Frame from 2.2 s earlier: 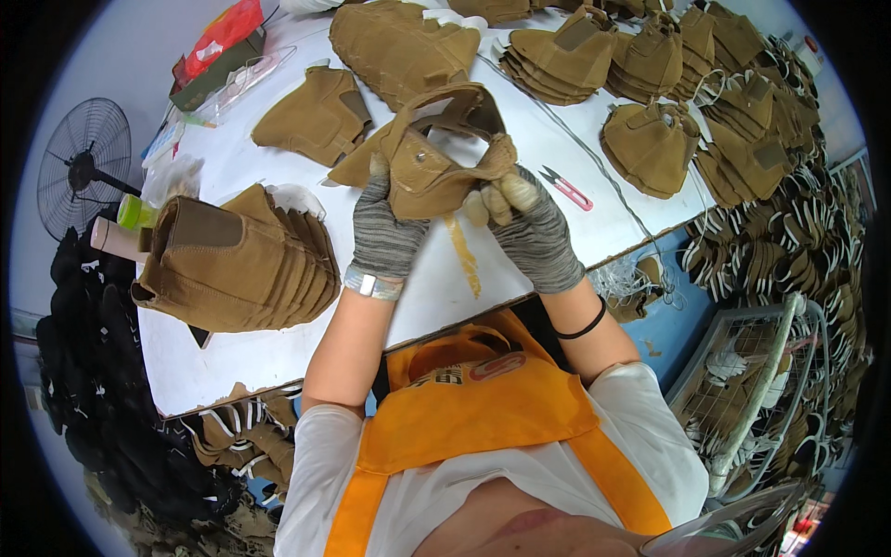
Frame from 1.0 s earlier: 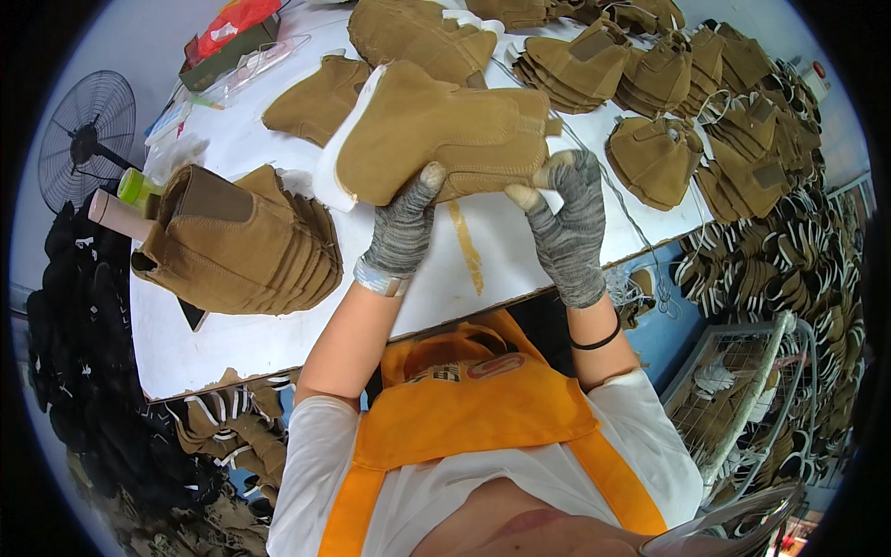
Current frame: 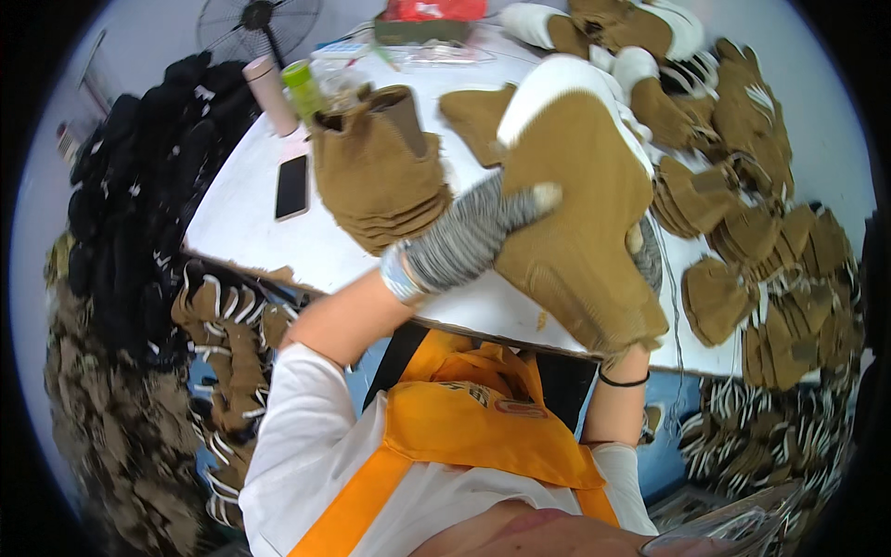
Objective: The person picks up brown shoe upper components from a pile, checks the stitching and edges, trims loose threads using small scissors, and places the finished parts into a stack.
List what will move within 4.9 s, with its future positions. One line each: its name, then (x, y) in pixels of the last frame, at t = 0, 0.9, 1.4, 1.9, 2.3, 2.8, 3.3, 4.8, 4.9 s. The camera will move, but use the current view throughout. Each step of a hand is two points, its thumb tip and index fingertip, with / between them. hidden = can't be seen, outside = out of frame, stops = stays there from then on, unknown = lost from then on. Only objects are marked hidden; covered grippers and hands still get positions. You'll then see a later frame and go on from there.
brown shoe upper with white toe edge: (578, 209) (379, 84) (501, 263) (495, 284) stops
small pink thread scissors: (640, 291) (640, 291) (640, 291) (640, 291) (640, 291) (638, 293) (596, 216) (394, 88) (396, 87)
left hand: (551, 189)/(560, 171) (308, 64)/(321, 40) (497, 244)/(518, 214) (473, 255)/(485, 247) (468, 256)/(480, 243) (469, 256)/(481, 242) (469, 259)/(478, 242) stops
right hand: (607, 234)/(615, 193) (465, 65)/(444, 62) (593, 84)/(584, 78) (409, 80)/(397, 70) (425, 75)/(427, 59) (633, 282)/(647, 268) (609, 199)/(605, 195) (436, 99)/(417, 82) (436, 96)/(418, 78)

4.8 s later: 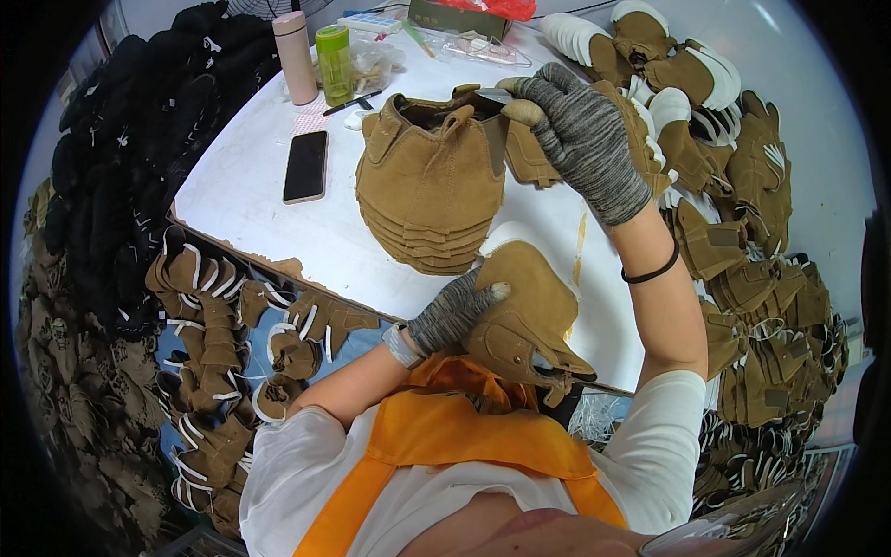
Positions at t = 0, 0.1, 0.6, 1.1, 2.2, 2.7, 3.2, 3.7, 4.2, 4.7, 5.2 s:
brown shoe upper with white toe edge: (526, 315) (527, 315) (528, 318) (469, 318) (492, 337) (509, 337) (522, 341) (524, 338) (529, 335) (518, 328) (517, 318)
small pink thread scissors: (494, 96) (496, 95) (522, 89) hidden (630, 366) stops
left hand: (505, 290)/(505, 270) (505, 289)/(506, 270) (505, 290)/(509, 273) (504, 309)/(510, 297) (444, 334)/(468, 297) (469, 311)/(481, 276) (479, 306)/(494, 283) (515, 335)/(517, 294) (516, 325)/(521, 289) (483, 286)/(500, 276) (478, 296)/(489, 274)
right hand: (523, 117)/(507, 91) (525, 114)/(509, 88) (553, 112)/(544, 90) (595, 338)/(613, 325) (583, 339)/(557, 319) (588, 354)/(574, 324) (594, 362)/(573, 331) (581, 343)/(561, 320) (584, 344)/(566, 322) (558, 348)/(566, 324) (578, 339)/(571, 316)

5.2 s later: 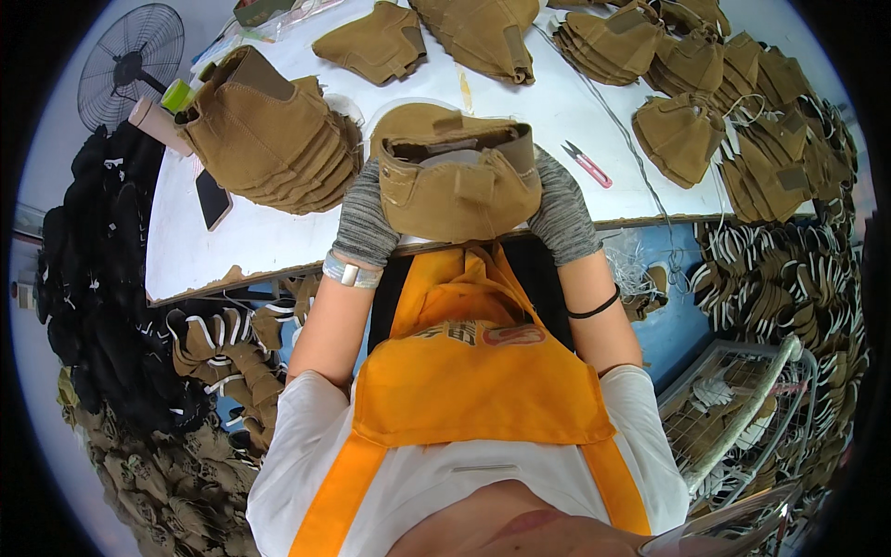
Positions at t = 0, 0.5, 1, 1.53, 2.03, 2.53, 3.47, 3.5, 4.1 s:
brown shoe upper with white toe edge: (454, 174) (443, 152) (449, 143) (222, 72) (241, 77) (235, 69) (239, 87) (236, 91) (261, 98)
left hand: (412, 175)/(414, 154) (387, 147)/(408, 137) (379, 136)/(404, 122) (162, 119)/(159, 90) (222, 123)/(223, 111) (218, 116)/(216, 107) (208, 140)/(202, 121) (205, 145)/(197, 125) (213, 126)/(213, 110)
right hand: (514, 160)/(503, 148) (520, 138)/(536, 125) (550, 137)/(548, 133) (332, 53)/(300, 31) (301, 51)/(299, 36) (297, 14)/(300, 19) (313, 61)/(302, 56) (312, 57)/(297, 52) (319, 77)/(324, 75)

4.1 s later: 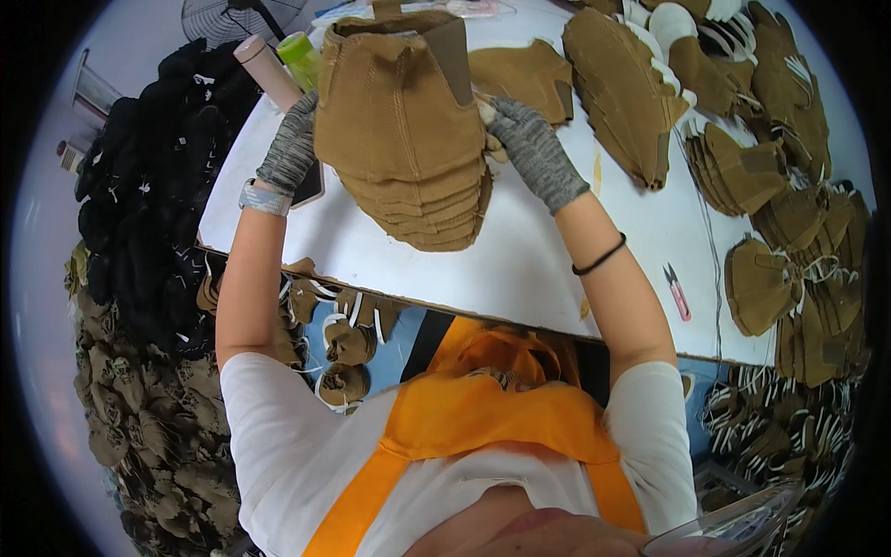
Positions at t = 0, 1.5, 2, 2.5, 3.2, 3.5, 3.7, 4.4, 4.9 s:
brown shoe upper with white toe edge: (523, 78) (513, 80) (590, 158) (608, 195) (676, 195) (625, 183) (622, 182) (601, 184) (613, 174)
left hand: (331, 109)/(336, 90) (374, 126)/(305, 64) (549, 217)/(537, 173) (542, 162)/(563, 166) (579, 239)/(551, 156) (597, 187)/(605, 157) (592, 173)/(598, 146) (591, 213)/(576, 151) (567, 157)/(582, 139)
right hand: (473, 114)/(474, 108) (563, 98)/(562, 88) (679, 189)/(676, 176) (698, 232)/(695, 209) (742, 263)/(753, 240) (697, 225)/(704, 206) (705, 229)/(713, 205) (696, 247)/(661, 242) (692, 240)/(656, 229)

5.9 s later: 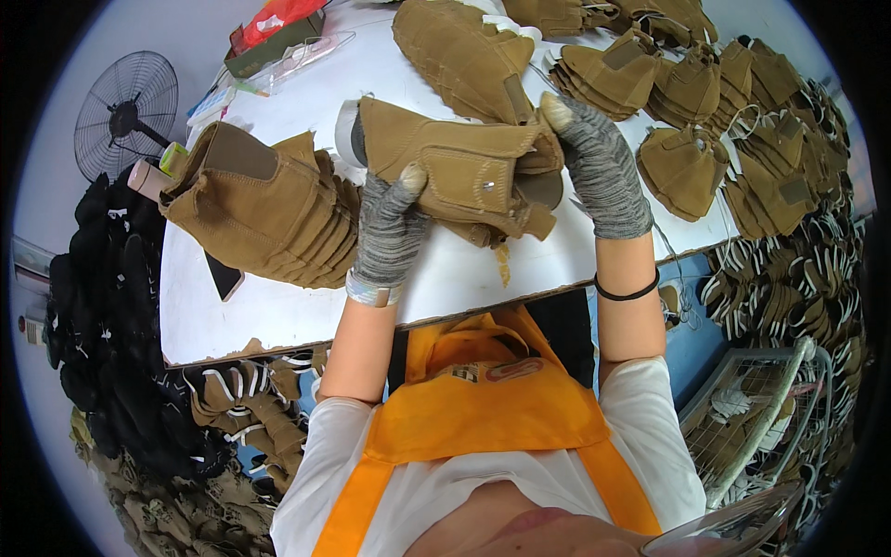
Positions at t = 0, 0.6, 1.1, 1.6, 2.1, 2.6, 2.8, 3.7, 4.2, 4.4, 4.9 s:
brown shoe upper with white toe edge: (452, 164) (450, 154) (470, 156) (476, 160) (495, 170) (490, 180) (484, 176) (484, 183) (476, 181) stops
small pink thread scissors: (579, 207) hidden hidden hidden hidden hidden hidden (586, 202) (540, 180) (530, 173) (562, 167)
left hand: (414, 171)/(417, 136) (464, 194)/(438, 140) (512, 168)/(487, 136) (500, 152)/(484, 133) (522, 197)/(522, 136) (533, 181)/(517, 161) (532, 183)/(519, 163) (516, 178)/(496, 160) stops
right hand: (552, 104)/(528, 108) (613, 124)/(563, 120) (565, 177)/(575, 163) (569, 177)/(588, 163) (546, 191)/(540, 161) (556, 180)/(563, 165) (552, 177)/(557, 166) (588, 205)/(596, 199) (539, 190)/(548, 153) (531, 187)/(538, 150) (567, 179)/(571, 151)

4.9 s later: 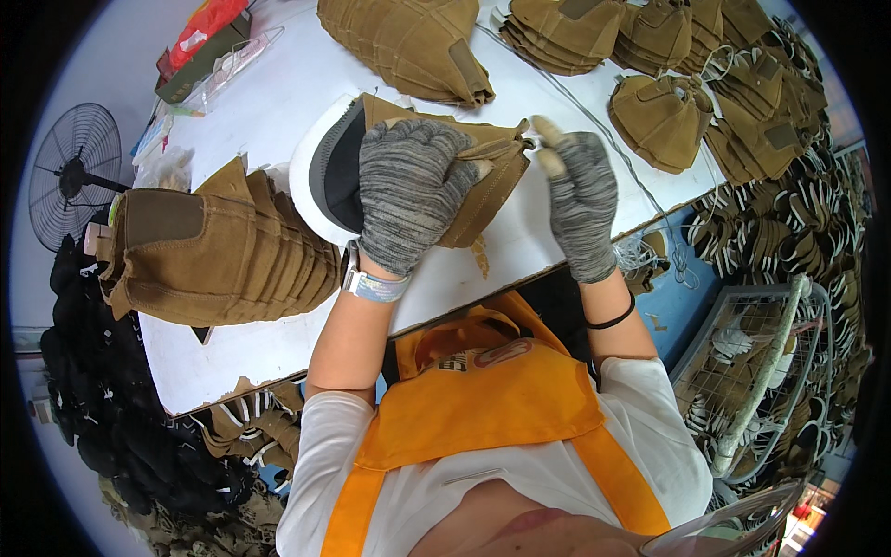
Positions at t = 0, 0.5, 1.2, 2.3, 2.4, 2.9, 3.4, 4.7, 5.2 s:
brown shoe upper with white toe edge: (434, 170) (450, 164) (497, 178) (444, 155) (448, 159) (486, 141) (494, 133) (147, 189) (179, 210)
small pink thread scissors: (532, 141) hidden hidden (633, 196) (633, 196) (633, 196) hidden hidden hidden
left hand: (477, 167)/(459, 145) (480, 194)/(476, 164) (382, 249)/(379, 184) (348, 200)/(381, 150) (354, 193)/(393, 148) (397, 162)/(435, 114) (381, 159)/(428, 123) (153, 231)/(151, 214) (115, 257)/(110, 241)
right hand: (539, 154)/(540, 121) (578, 161)/(567, 141) (592, 220)/(593, 198) (646, 305)/(648, 151) (665, 249)/(634, 130) (570, 197)/(566, 147) (597, 177)/(566, 147) (211, 143)/(205, 127) (199, 103)/(219, 88)

